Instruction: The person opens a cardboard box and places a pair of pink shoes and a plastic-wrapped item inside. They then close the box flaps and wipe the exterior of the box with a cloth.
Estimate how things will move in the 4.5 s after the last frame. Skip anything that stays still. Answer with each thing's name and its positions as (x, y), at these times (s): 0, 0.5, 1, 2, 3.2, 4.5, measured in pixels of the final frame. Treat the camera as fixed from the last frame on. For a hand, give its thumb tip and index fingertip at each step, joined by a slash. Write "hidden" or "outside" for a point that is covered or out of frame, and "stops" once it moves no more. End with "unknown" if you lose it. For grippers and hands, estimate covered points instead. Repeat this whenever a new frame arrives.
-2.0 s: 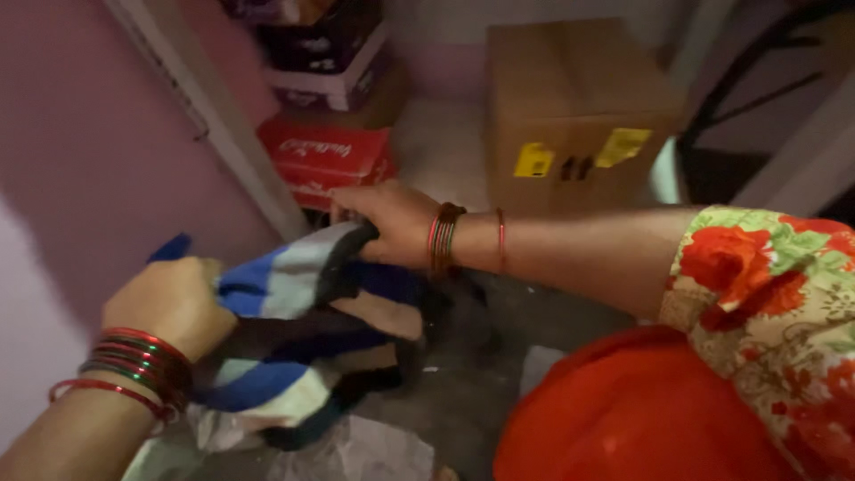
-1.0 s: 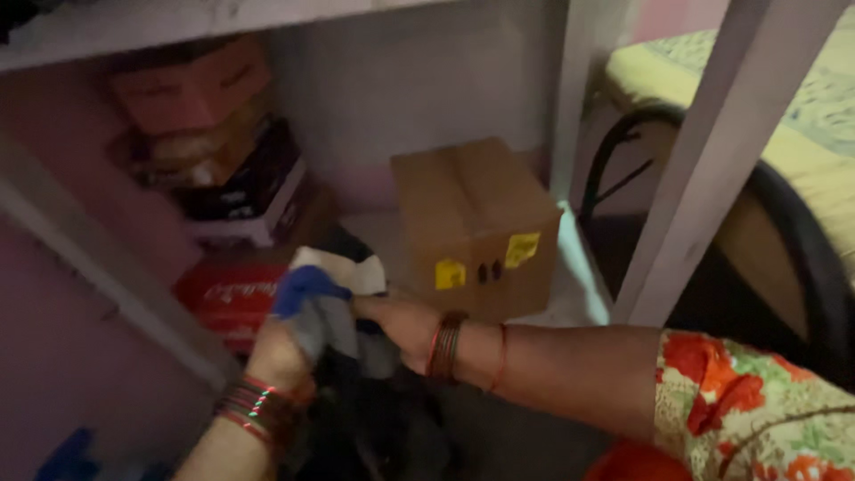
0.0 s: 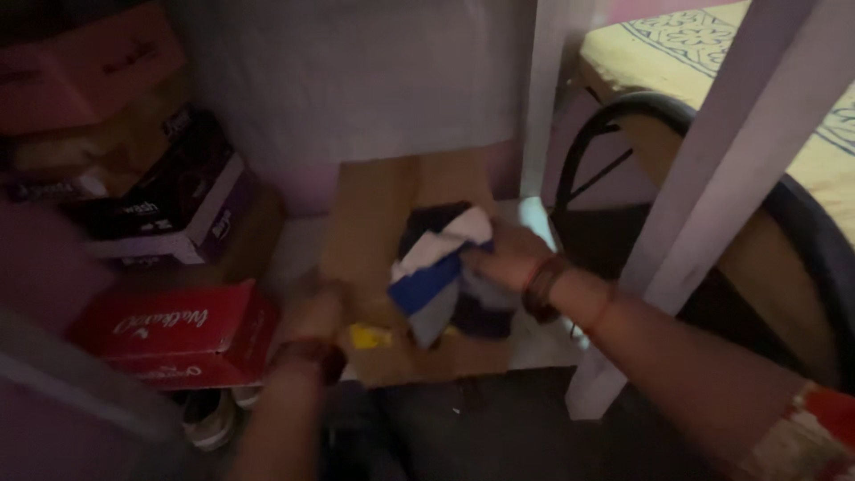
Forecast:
blue, grey and white striped cloth: (448, 274) (441, 244) (446, 217) (175, 384) outside outside
brown cardboard box: (414, 274) (389, 309) (404, 304) outside outside outside
left hand: (342, 278)/(327, 268) (269, 329)/(299, 311) (267, 376)/(295, 352) outside outside unknown
right hand: (462, 255)/(476, 227) (447, 214)/(451, 205) (443, 185)/(467, 161) (185, 358)/(209, 334) outside outside

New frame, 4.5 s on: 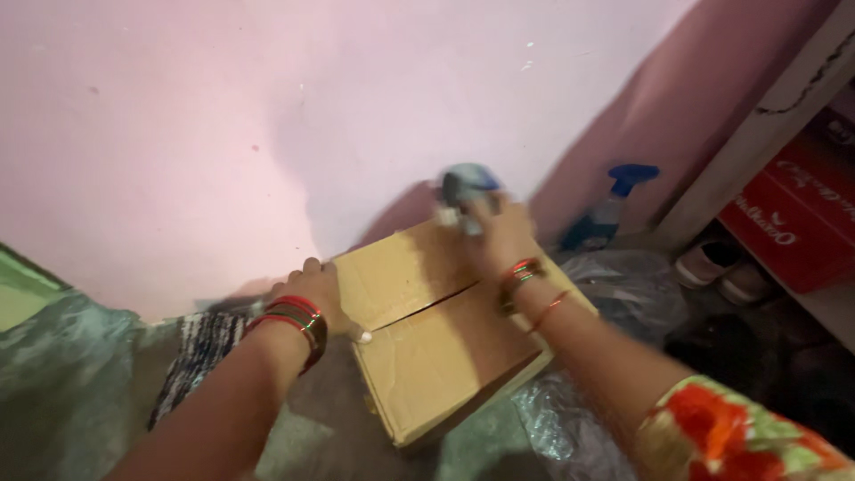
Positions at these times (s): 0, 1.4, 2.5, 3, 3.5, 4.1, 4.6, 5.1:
blue, grey and white striped cloth: (466, 194) (484, 298) (582, 274) (666, 198) (458, 376) (479, 322) (533, 226) (549, 244)
brown cardboard box: (448, 327) (465, 313) (458, 324) (485, 334) (487, 354) (491, 349) (465, 323) (476, 324)
left hand: (366, 343)/(330, 275) (384, 333)/(388, 317) (482, 318)/(458, 303) (533, 397)/(526, 383) (417, 441)/(415, 412) (424, 339)/(422, 342) (395, 276)/(375, 223) (447, 274)/(457, 255)
right hand: (469, 236)/(466, 207) (483, 354)/(484, 316) (584, 307)/(594, 276) (673, 240)/(667, 214) (441, 433)/(445, 388) (494, 367)/(477, 331) (539, 265)/(539, 226) (564, 276)/(552, 245)

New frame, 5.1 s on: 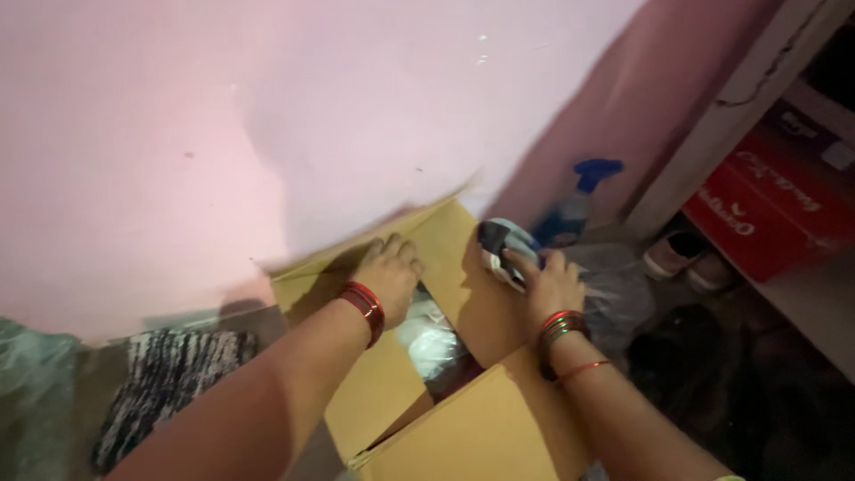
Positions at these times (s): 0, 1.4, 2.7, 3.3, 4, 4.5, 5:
blue, grey and white striped cloth: (506, 253) (470, 222) (524, 245) (509, 244) (515, 246) (520, 242) (470, 218)
brown cardboard box: (434, 341) (446, 341) (438, 345) (427, 346) (416, 361) (409, 360) (402, 365)
left hand: (401, 289)/(412, 268) (435, 216)/(448, 212) (404, 293)/(404, 275) (326, 278)/(335, 174) (297, 364)/(298, 247) (321, 361)/(305, 238) (308, 340)/(307, 249)
right hand: (522, 286)/(509, 254) (483, 269)/(481, 225) (534, 289)/(518, 256) (518, 291)/(504, 253) (515, 278)/(522, 250) (517, 274)/(515, 242) (473, 261)/(476, 230)

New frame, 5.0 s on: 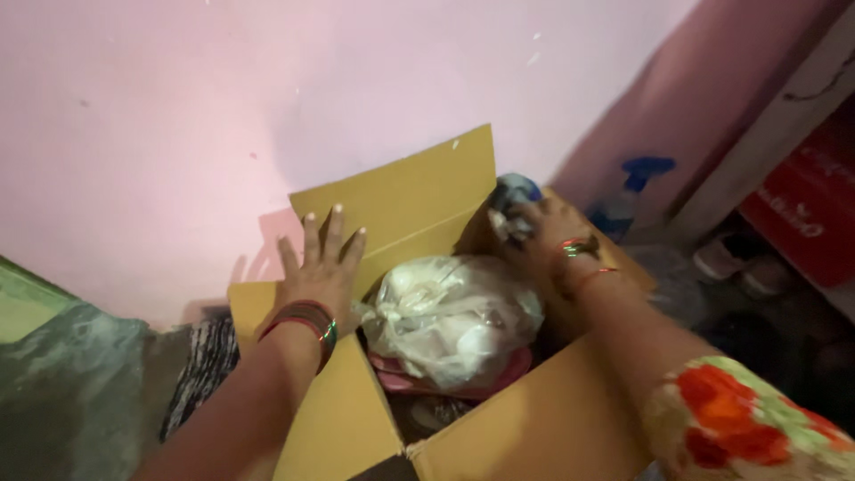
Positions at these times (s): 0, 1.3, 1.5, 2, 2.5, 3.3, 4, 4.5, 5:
blue, grey and white striped cloth: (514, 207) (531, 247) (493, 234) (401, 243) (405, 210) (402, 375) (538, 229) (382, 237) (560, 156)
brown cardboard box: (448, 341) (469, 326) (469, 326) (469, 326) (469, 326) (457, 324) stops
knotted translucent plastic bag with contents: (450, 321) (393, 245) (350, 263) (115, 283) (192, 400) stops
left hand: (359, 315)/(360, 230) (324, 200)/(344, 181) (277, 210)/(300, 189) (29, 277)/(42, 246) (207, 283)/(195, 258) (368, 328)/(374, 296) (353, 314)/(361, 234) (349, 345)/(340, 234) (342, 324)/(343, 238)
right hand: (516, 249)/(520, 219) (535, 249)/(537, 237) (480, 246)/(475, 226) (405, 236)/(401, 195) (396, 246)/(392, 213) (448, 352)/(416, 341) (552, 230)/(554, 216) (392, 314)/(351, 270) (570, 216)/(557, 185)

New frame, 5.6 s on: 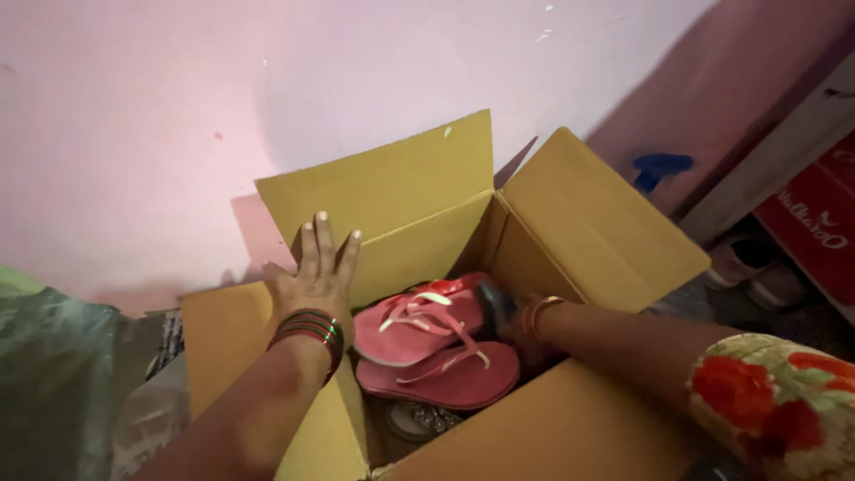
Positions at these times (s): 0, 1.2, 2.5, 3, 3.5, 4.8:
blue, grey and white striped cloth: (493, 305) (584, 209) (542, 198) (536, 229) (529, 234) (567, 181)
bright red flip-flop: (441, 289) (441, 289) (472, 284) (476, 286) (472, 280) (426, 287)
left hand: (333, 303)/(353, 228) (429, 296)/(437, 227) (451, 306)/(419, 292) (443, 320)/(423, 302) (450, 277)/(435, 251) (426, 261)/(413, 264)
right hand: (526, 358)/(508, 334) (607, 200)/(587, 173) (587, 218)/(556, 203) (569, 274)/(542, 234) (541, 269)/(524, 225) (578, 223)/(576, 184)

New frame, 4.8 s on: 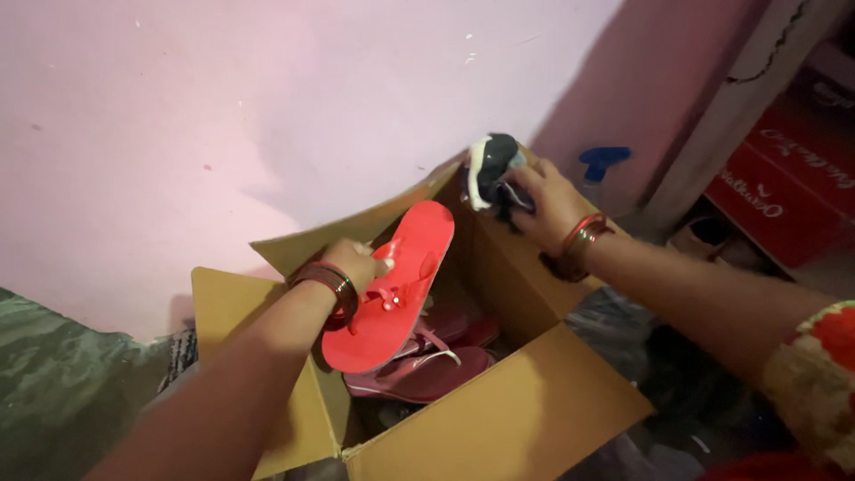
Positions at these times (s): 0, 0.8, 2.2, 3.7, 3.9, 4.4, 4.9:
blue, grey and white striped cloth: (496, 175) (454, 214) (487, 163) (403, 208) (312, 252) (212, 379) (240, 379)
brown cardboard box: (427, 341) (427, 341) (414, 316) (382, 355) stops
knotted translucent plastic bag with contents: (167, 403) (167, 403) (167, 403) (167, 403) (167, 403) (149, 470) (203, 459)
bright red flip-flop: (390, 287) (407, 305) (393, 315) stops
left hand: (390, 265)/(380, 269) (404, 285)/(400, 279) (298, 200)/(303, 196) (201, 307)/(205, 303) (248, 405)/(245, 384) outside/(239, 436) (175, 445)/(182, 439)
right hand: (512, 211)/(503, 177) (483, 237)/(473, 205) (513, 190)/(500, 171) (448, 232)/(399, 208) (359, 267)/(313, 234) (286, 400)/(215, 372) (316, 389)/(248, 374)

